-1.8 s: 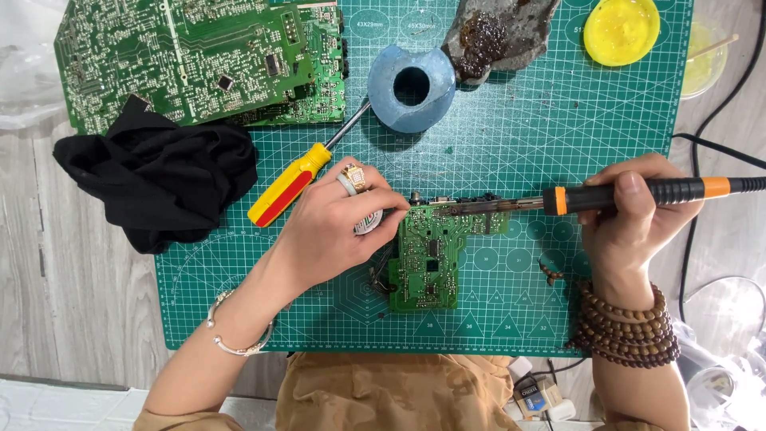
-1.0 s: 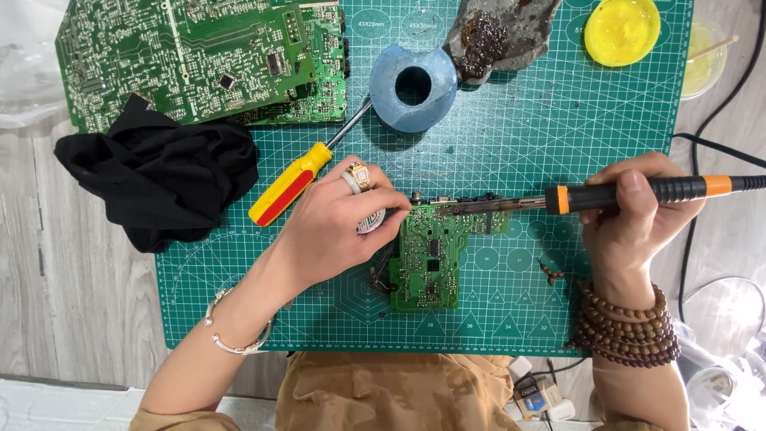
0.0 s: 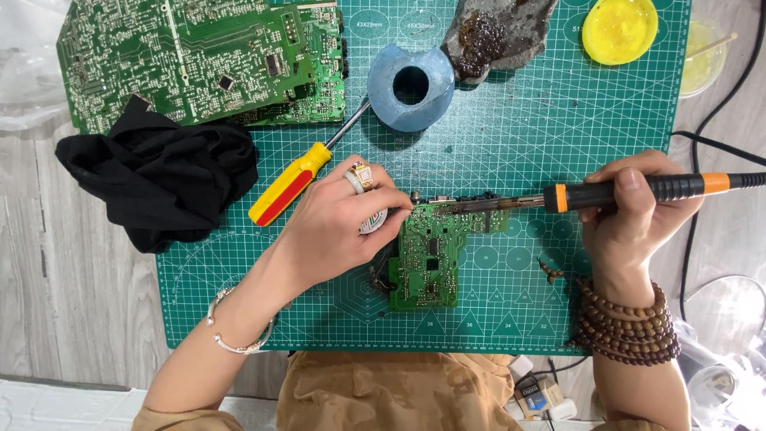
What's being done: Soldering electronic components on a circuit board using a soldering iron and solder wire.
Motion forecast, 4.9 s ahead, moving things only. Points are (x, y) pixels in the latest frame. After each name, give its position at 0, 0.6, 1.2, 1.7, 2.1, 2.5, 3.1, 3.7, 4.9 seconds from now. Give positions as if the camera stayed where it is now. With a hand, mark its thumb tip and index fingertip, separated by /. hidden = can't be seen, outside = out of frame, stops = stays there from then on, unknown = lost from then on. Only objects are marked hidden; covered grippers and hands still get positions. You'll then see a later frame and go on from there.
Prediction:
small white solder wire spool: (372, 219) (373, 219) (377, 221) (379, 222) (383, 222) (384, 222) (378, 219) (375, 224) (359, 240)
left hand: (403, 212)/(406, 212) (402, 212)/(405, 213) (407, 214)/(410, 211) (409, 214)/(412, 211) (411, 213)/(415, 211) (413, 212)/(416, 209) (409, 214)/(408, 202) (394, 225)/(391, 212) (378, 235)/(377, 223)

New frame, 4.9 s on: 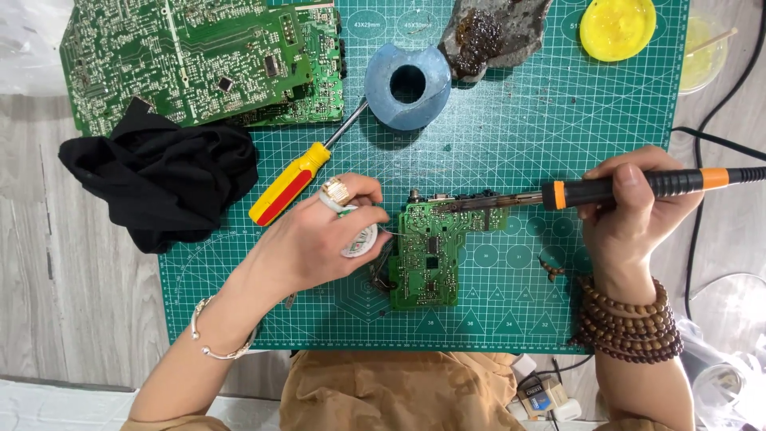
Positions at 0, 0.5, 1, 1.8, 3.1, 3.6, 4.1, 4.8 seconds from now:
small white solder wire spool: (359, 239) (342, 230) (336, 245) (346, 222) (376, 217) (378, 218) (382, 218) (387, 219)
left hand: (378, 235)/(377, 223) (366, 229)/(363, 226) (350, 250)/(350, 234) (371, 216)/(369, 210) (403, 211)/(401, 208) (405, 213)/(403, 210) (408, 212)/(406, 209) (411, 211)/(412, 208)

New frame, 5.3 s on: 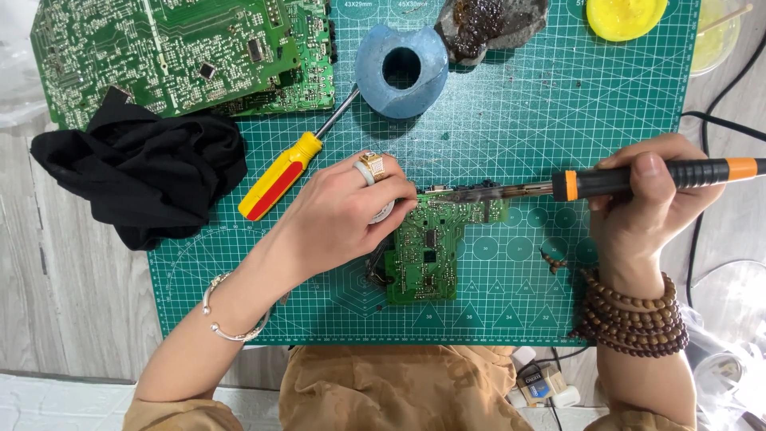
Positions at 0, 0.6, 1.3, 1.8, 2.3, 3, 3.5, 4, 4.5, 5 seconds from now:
black and orange soldering iron: (598, 182) (617, 180) stops
small white solder wire spool: (381, 211) (393, 208) (403, 207) (401, 207) (398, 210) stops
left hand: (408, 203)/(406, 199) (419, 197)/(417, 198) (432, 194)/(431, 195) (431, 194)/(427, 194) (425, 197)/(426, 195) stops
right hand: (652, 158)/(631, 167) (679, 153)/(665, 155) (674, 151)/(671, 152) (671, 155)/(664, 155) (680, 153)/(664, 160) (679, 154)/(656, 161) (678, 153)/(669, 155) (675, 154)/(657, 163) stops

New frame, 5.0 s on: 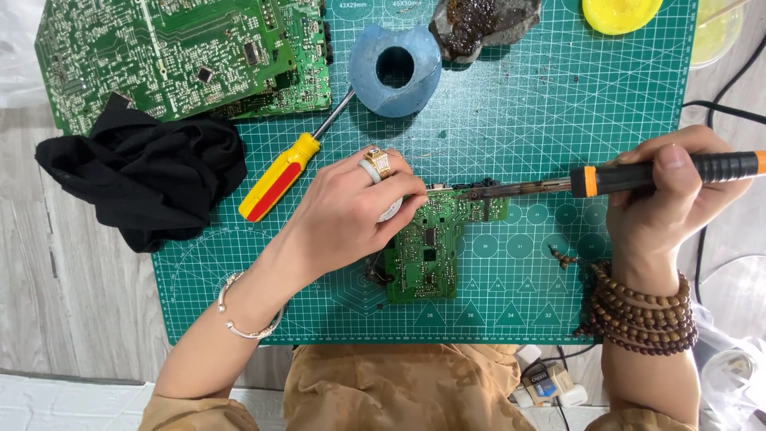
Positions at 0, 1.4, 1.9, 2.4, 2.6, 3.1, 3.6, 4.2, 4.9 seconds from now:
black and orange soldering iron: (618, 178) (619, 176) (619, 174) (618, 178) (618, 181) (631, 179) (619, 118) (627, 119) (656, 154)
right hand: (680, 149)/(659, 158) (679, 148)/(665, 153) (677, 145)/(661, 155) (677, 149)/(654, 161) (672, 153)/(646, 164) (691, 153)/(669, 158) (636, 124)/(643, 101) (650, 123)/(650, 103) (726, 130)/(717, 133)

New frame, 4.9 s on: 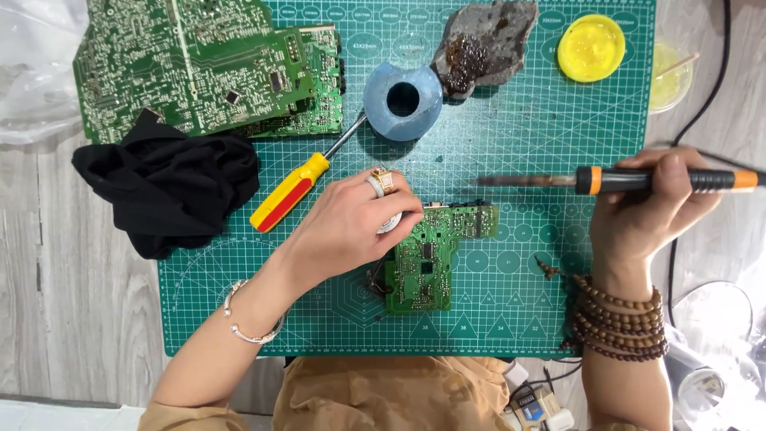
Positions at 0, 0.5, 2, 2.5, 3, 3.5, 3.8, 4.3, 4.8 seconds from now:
black and orange soldering iron: (622, 181) (597, 191) (596, 199) stops
right hand: (677, 161)/(670, 164) (642, 165)/(650, 163) (643, 172)/(635, 177) (642, 177)/(626, 185) (640, 176)/(635, 179) (641, 173)/(631, 180) (641, 174)/(637, 177) (639, 175)/(634, 178) (640, 175)/(631, 182)

